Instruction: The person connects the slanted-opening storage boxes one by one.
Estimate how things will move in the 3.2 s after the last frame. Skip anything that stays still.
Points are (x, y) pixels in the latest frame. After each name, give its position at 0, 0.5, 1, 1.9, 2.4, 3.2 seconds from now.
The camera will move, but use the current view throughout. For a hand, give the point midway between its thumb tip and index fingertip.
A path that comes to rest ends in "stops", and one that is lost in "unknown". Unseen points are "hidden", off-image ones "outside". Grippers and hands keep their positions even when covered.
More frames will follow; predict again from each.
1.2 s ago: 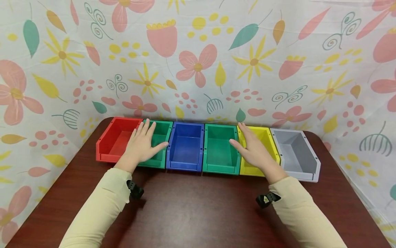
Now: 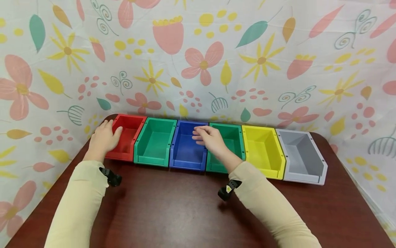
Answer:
red storage bin: (125, 138) (123, 138) (130, 139) (136, 140) stops
green storage bin: (156, 142) (156, 142) (156, 142) (168, 143) (166, 143) (166, 138)
left hand: (123, 123) (115, 130) (123, 131) (130, 133) stops
right hand: (201, 129) (190, 130) (193, 128) (195, 128) (187, 137) (192, 129)

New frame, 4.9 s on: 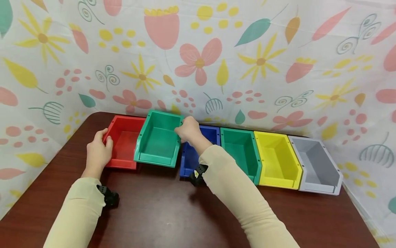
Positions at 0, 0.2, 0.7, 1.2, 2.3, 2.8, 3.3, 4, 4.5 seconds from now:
right hand: (185, 128) (184, 129) (184, 123) (183, 126) (146, 127) (145, 127) unknown

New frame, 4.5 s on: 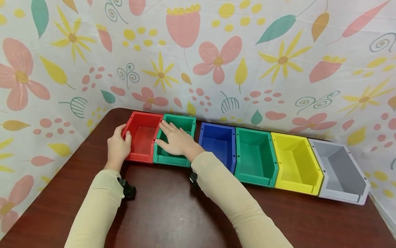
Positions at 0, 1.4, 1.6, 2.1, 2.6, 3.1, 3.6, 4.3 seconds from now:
blue storage bin: (217, 148) (217, 148) (217, 148) (217, 148) (217, 148) (217, 152) (210, 149) (208, 147)
left hand: (133, 128) (133, 128) (138, 126) (167, 124) (168, 127) (165, 127) stops

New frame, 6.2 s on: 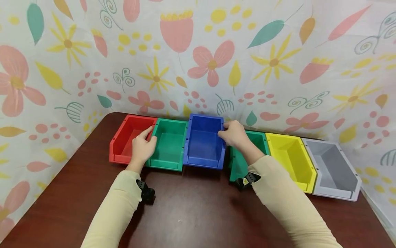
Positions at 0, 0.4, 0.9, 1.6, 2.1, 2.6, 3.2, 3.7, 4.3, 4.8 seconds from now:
blue storage bin: (205, 141) (205, 141) (205, 141) (204, 142) (204, 143) (204, 145) (203, 146) (203, 147) stops
right hand: (229, 134) (218, 122) (194, 126) (193, 127) unknown

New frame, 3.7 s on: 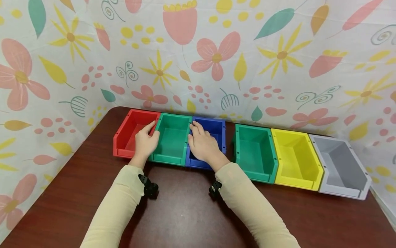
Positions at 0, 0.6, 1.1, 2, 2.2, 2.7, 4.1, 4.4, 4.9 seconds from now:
green storage bin: (256, 153) (256, 153) (256, 153) (256, 153) (256, 153) (242, 152) (242, 148) stops
left hand: (162, 124) (163, 125) (162, 126) (191, 129) (197, 132) (194, 133) stops
right hand: (195, 129) (198, 132) (233, 135) (277, 136) (277, 136) (269, 137) (269, 141) (271, 140) (271, 137)

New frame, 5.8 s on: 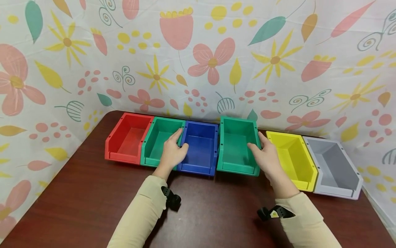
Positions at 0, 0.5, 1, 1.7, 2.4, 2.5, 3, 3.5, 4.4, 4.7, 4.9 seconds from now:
right hand: (262, 135) (257, 131) (234, 132) (226, 134) (226, 135) (226, 136) (225, 138) (224, 140) (225, 143) (236, 144) (246, 144)

